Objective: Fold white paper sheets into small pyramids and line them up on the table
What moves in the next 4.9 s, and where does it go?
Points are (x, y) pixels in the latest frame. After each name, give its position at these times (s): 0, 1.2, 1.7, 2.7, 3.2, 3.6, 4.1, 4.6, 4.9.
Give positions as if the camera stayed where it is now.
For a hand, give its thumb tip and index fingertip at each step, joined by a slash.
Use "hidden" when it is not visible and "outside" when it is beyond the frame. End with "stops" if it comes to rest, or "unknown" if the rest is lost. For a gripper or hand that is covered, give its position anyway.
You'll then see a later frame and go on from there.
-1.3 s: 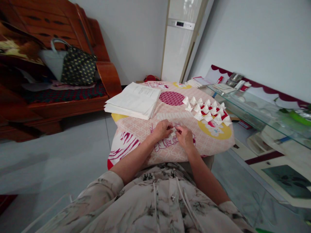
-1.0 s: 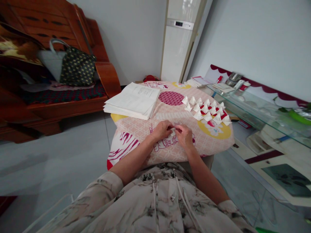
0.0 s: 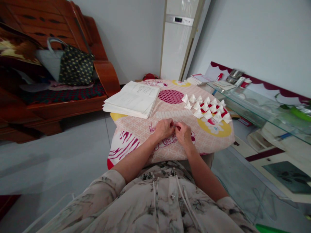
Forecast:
left hand: (173, 127)/(173, 126) (171, 127)/(172, 128) (171, 128)/(172, 127) (170, 128)/(172, 127) (167, 127)/(167, 126) (167, 127)/(165, 127) (168, 128)/(168, 129) (170, 128)/(171, 128) (174, 128)/(176, 128)

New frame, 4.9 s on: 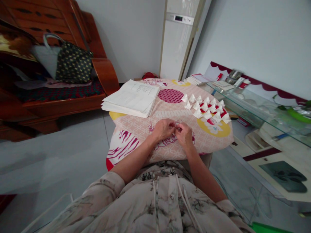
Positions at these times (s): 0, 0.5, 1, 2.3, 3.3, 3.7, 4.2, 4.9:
left hand: (173, 128)/(175, 128) (171, 129)/(172, 129) (171, 129)/(172, 130) (169, 131)/(176, 123) (167, 126)/(170, 124) (166, 128)/(171, 125) (172, 128)/(174, 125) (170, 127)/(171, 127)
right hand: (177, 129)/(175, 130) (180, 130)/(178, 129) (184, 129)/(181, 127) (176, 130)/(172, 130) (175, 129)/(170, 128) (176, 129)/(172, 129) (175, 129)/(174, 126) (179, 126)/(177, 125)

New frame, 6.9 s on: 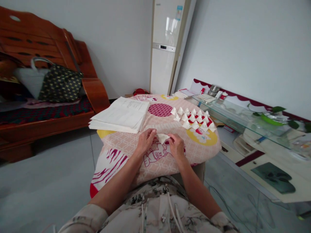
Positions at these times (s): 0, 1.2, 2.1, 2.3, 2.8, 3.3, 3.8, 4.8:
small folded white paper pyramid: (162, 138) (177, 123) (169, 109) (174, 105) (175, 102) (173, 104) stops
left hand: (155, 130)/(157, 132) (157, 135)/(158, 133) (158, 140)/(161, 139) (159, 142)/(161, 141) (158, 143)/(162, 142) (158, 145)/(162, 144) (158, 145)/(162, 144) (140, 125)/(138, 121)
right hand: (170, 140)/(166, 136) (182, 126)/(180, 128) (174, 112)/(171, 113) (179, 107)/(176, 108) (180, 104)/(178, 104) (177, 105)/(174, 106) (177, 106)/(175, 106) (169, 130)/(171, 134)

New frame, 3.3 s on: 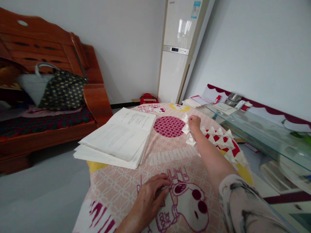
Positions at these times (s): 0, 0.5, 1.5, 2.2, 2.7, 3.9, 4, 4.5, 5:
white paper sheet with printed text: (123, 135) (123, 135) (123, 135) (123, 135) (123, 135) (123, 135) (123, 135) (132, 138) (160, 158)
left hand: (166, 189)/(172, 186) (167, 189)/(172, 186) (144, 150)/(141, 143) (141, 151)/(138, 145) (135, 149)/(134, 145) (149, 132)/(144, 128) (148, 131)/(144, 128) (144, 130)/(143, 131) (173, 158)/(169, 162)
right hand: (191, 120)/(187, 121) (191, 121)/(188, 121) (181, 159)/(184, 166) (181, 160)/(183, 167) (182, 161)/(186, 168) (181, 161)/(186, 168) (182, 161)/(185, 168) (181, 161)/(186, 168) (180, 162)/(176, 153)

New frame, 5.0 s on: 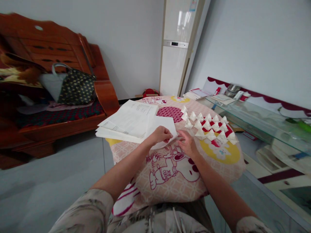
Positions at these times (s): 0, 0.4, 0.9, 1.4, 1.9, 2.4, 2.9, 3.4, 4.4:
white paper sheet with printed text: (162, 130) (168, 140) (179, 139) (175, 143) (173, 141) stops
left hand: (173, 137)/(170, 140) (161, 135)/(164, 135) (166, 150)/(167, 149) (162, 144)/(158, 148) (159, 141)/(156, 144) stops
right hand: (179, 141)/(175, 134) (182, 149)/(181, 149) (193, 146)/(190, 144) (188, 144)/(187, 146) (186, 140)/(186, 140) (186, 140)/(184, 141) stops

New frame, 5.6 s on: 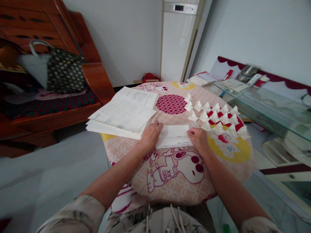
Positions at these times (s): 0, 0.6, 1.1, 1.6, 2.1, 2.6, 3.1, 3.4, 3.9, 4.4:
left hand: (157, 130)/(162, 130) (168, 136)/(174, 134) (172, 140)/(177, 135) (172, 144)/(176, 136) (173, 144)/(177, 135) (173, 146)/(177, 140) (161, 153)/(163, 152) (151, 150)/(153, 150) (171, 145)/(171, 144) (169, 138)/(173, 138)
right hand: (189, 133)/(186, 134) (189, 132)/(187, 132) (184, 134)/(181, 136) (178, 145)/(177, 145) (193, 146)/(191, 147) (184, 146)/(178, 145) (184, 146)/(178, 145) (181, 147)/(178, 146) (181, 144)/(178, 144) (196, 140)/(197, 130)

